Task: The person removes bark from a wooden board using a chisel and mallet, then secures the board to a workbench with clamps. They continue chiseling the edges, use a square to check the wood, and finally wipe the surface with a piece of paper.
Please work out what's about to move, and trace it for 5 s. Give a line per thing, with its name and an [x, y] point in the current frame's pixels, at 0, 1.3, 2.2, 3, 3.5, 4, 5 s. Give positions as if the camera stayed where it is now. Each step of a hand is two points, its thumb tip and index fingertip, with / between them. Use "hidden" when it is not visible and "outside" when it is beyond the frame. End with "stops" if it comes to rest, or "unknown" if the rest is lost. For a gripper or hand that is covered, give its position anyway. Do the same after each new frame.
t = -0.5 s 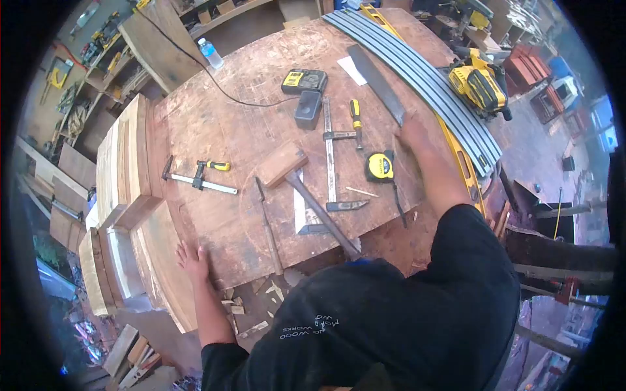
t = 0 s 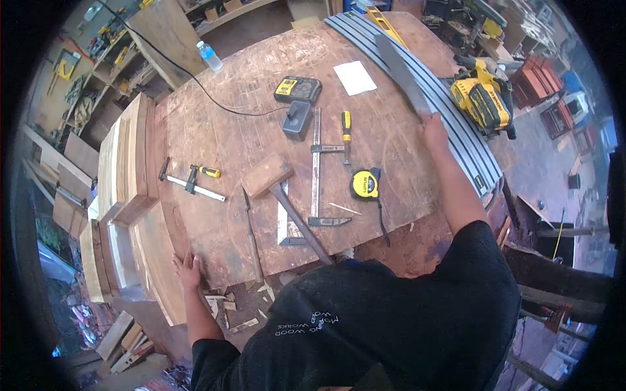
long machete with wooden handle: [419, 101] [412, 124] stops
white sheet of paper: [355, 77] [281, 116] [190, 285] [197, 294] [216, 270] [251, 196] [251, 196]
left hand: [197, 260]/[188, 253] [288, 227]/[281, 207] [189, 326]/[191, 319] [181, 310]/[180, 300] [202, 282]/[199, 269] [197, 271]/[191, 261] [191, 308]/[177, 305]
right hand: [422, 126]/[420, 112] [293, 135]/[294, 122] [191, 313]/[187, 293] [175, 304]/[165, 295] [219, 244]/[223, 226] [265, 186]/[270, 176] [336, 212]/[337, 207]

